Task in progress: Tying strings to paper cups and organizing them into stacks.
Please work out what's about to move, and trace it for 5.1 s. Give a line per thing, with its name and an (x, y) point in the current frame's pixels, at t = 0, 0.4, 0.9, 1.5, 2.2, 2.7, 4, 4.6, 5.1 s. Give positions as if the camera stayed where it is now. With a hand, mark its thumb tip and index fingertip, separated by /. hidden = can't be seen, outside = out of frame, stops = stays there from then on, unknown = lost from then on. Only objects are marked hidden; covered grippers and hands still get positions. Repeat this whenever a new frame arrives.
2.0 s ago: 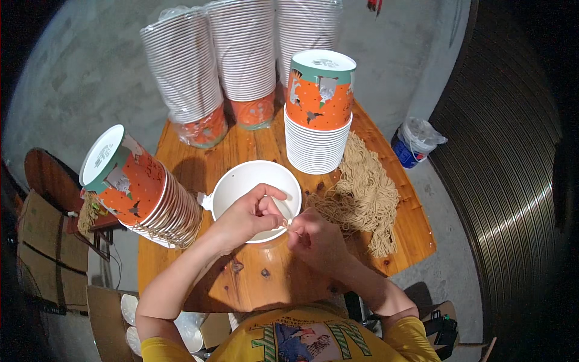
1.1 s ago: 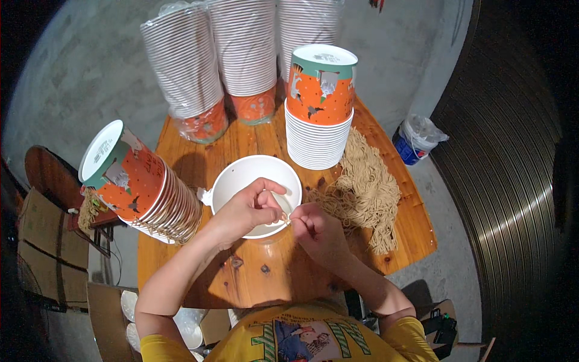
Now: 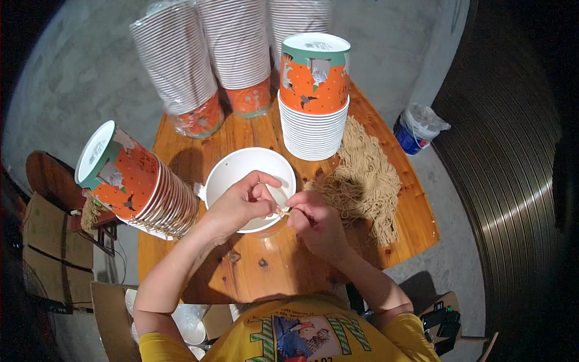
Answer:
orange patterned paper cup: (250, 188) (250, 188) (250, 186) (250, 185) (250, 184) (249, 185) (243, 178) (247, 184) (247, 184)
piece of tan twine: (283, 211) (280, 211) (284, 211) (284, 211) (284, 214) (283, 217) (270, 211) (273, 232) (271, 234)
left hand: (275, 210)/(279, 186) (276, 209)/(279, 187) (279, 216)/(279, 209) (275, 211)/(274, 207) (275, 210)/(274, 207) (271, 205)/(269, 204) (265, 203)/(261, 201) (263, 233)/(274, 230) (268, 237)/(282, 237)
right hand: (295, 212)/(293, 206) (288, 214)/(290, 205) (293, 208)/(289, 209) (296, 205)/(289, 210) (294, 212)/(291, 217) (292, 222)/(292, 224) (274, 217)/(279, 213) (278, 258)/(280, 251) (278, 260)/(280, 255)

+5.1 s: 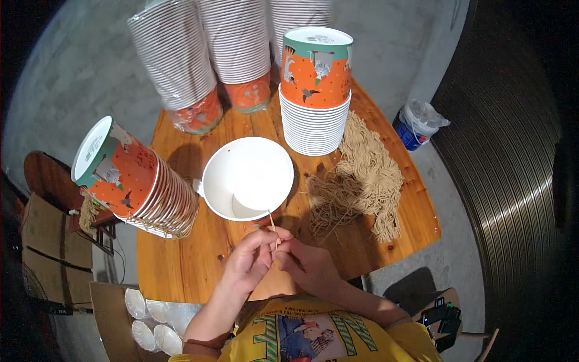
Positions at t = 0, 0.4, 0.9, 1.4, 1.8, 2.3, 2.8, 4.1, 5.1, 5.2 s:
orange patterned paper cup: (248, 180) (248, 180) (246, 173) (238, 170) (233, 163) (248, 191) (243, 191) (247, 187) (251, 184) (252, 185)
piece of tan twine: (273, 230) (271, 240) (255, 238) (248, 224) (216, 194) (275, 155) (292, 159) (304, 193) stops
left hand: (270, 234)/(284, 233) (266, 222)/(280, 220) (249, 214)/(264, 212) (226, 228)/(230, 232) (279, 209)/(267, 199) (217, 199)/(211, 202) (289, 235)/(278, 201) (262, 217)/(260, 211) (282, 232)/(289, 205) (288, 239)/(293, 217)
right hand: (281, 257)/(283, 252) (277, 267)/(278, 264) (267, 276)/(268, 269) (271, 247)/(267, 251) (222, 174)/(215, 189) (308, 141)/(304, 152) (301, 160)/(295, 167) (296, 228)/(303, 227) (293, 231)/(298, 228) (294, 235)/(297, 232)

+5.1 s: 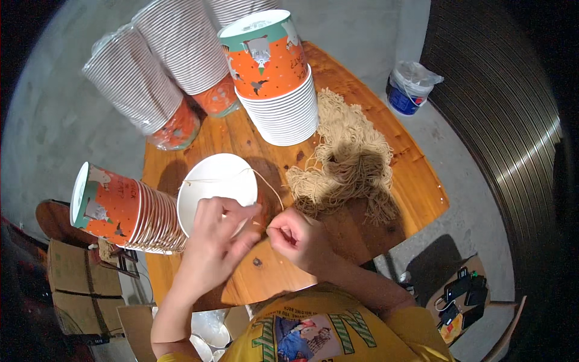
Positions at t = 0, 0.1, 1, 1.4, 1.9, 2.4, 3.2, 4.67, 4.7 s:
piece of tan twine: (274, 191) (274, 193) (274, 189) (272, 186) (263, 180) (238, 182) (243, 201) (253, 201) (252, 202)
left hand: (253, 237)/(254, 209) (261, 243)/(261, 220) (238, 228)/(237, 219) (238, 225)/(243, 210) (246, 216)/(245, 214) (237, 203)/(238, 202) (254, 208)/(256, 205) stops
right hand: (271, 231)/(275, 228) (272, 236)/(274, 233) (268, 230)/(273, 229) (261, 224)/(269, 222) (259, 222)/(263, 218) (248, 208)/(253, 205) (238, 202)/(234, 200) (261, 216)/(264, 212) (261, 217)/(264, 214)

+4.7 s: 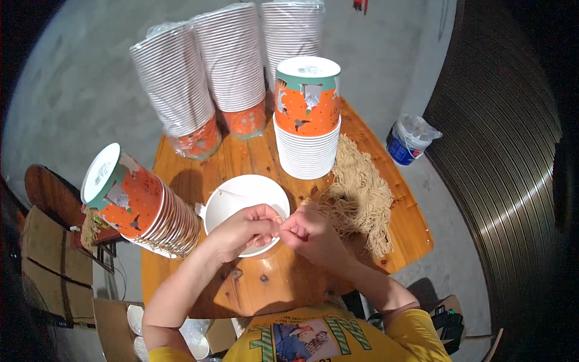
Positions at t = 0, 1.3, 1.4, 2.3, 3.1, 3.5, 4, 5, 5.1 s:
piece of tan twine: (279, 222) (277, 220) (277, 220) (278, 223) (280, 218) (282, 210) (281, 218) stops
left hand: (275, 228)/(277, 224) (271, 230)/(276, 216) (271, 230)/(277, 215) (269, 228)/(265, 223) (274, 227)/(266, 207) (275, 226)/(269, 201) (276, 227)/(275, 206) (268, 223)/(267, 222) (261, 219)/(256, 214)
right hand: (284, 236)/(288, 233) (281, 228)/(281, 223) (281, 227)/(282, 224) (280, 227)/(285, 224) (284, 222)/(288, 219) (290, 231)/(282, 222) (287, 224)/(290, 221) (283, 244)/(286, 240) (279, 245)/(285, 242)

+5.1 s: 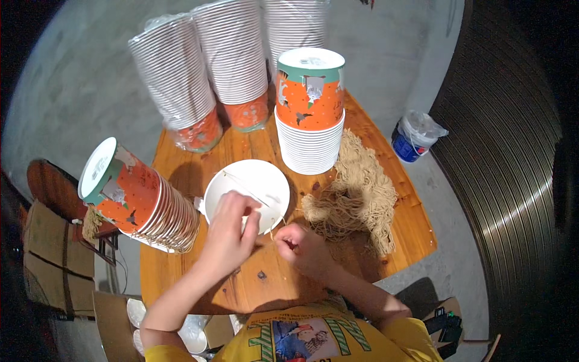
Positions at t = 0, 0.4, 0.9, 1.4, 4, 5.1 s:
orange patterned paper cup: (247, 198) (248, 197) (255, 194) (259, 196) (123, 172) (123, 180)
piece of tan twine: (276, 212) (271, 222) (271, 219) (274, 219) (146, 220) (150, 230)
left hand: (258, 215)/(253, 210) (267, 248)/(278, 242) (274, 248)/(279, 243) (270, 242)/(276, 241) unknown
right hand: (277, 243)/(283, 239) (278, 260)/(280, 250) (281, 267)/(284, 257) (282, 269)/(284, 266) (162, 157)/(162, 167) (160, 154)/(158, 156)

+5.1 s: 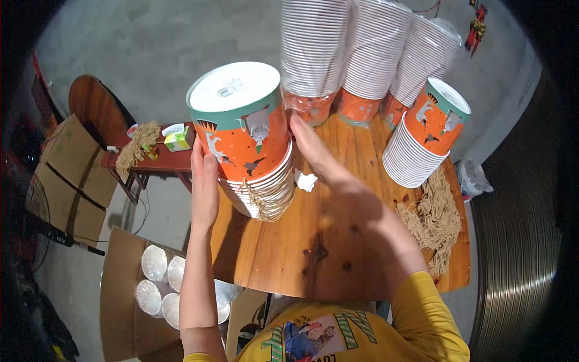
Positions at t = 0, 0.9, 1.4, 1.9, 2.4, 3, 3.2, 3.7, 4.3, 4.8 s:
orange patterned paper cup: (438, 117) (437, 117) (487, 89) (361, 185) (368, 182) stops
piece of tan twine: hidden hidden hidden hidden (400, 228) (372, 239) (372, 243) (368, 245) (360, 247) (369, 219)
left hand: (205, 154)/(200, 138) (390, 182)/(379, 158) (466, 108)/(465, 99) (355, 215)/(371, 203) (370, 226)/(378, 207) (354, 245)/(358, 250) (359, 244)/(364, 250) (364, 249)/(366, 239) (359, 249)/(353, 247) (361, 217)/(366, 208)
right hand: (294, 114)/(282, 114) (451, 108)/(453, 103) (530, 141)/(535, 132) (408, 219)/(413, 217) (407, 234)/(410, 232) (389, 247)/(392, 243) (381, 249)/(378, 247) (376, 242)/(371, 228) (362, 251)/(355, 245) (368, 224)/(372, 225)

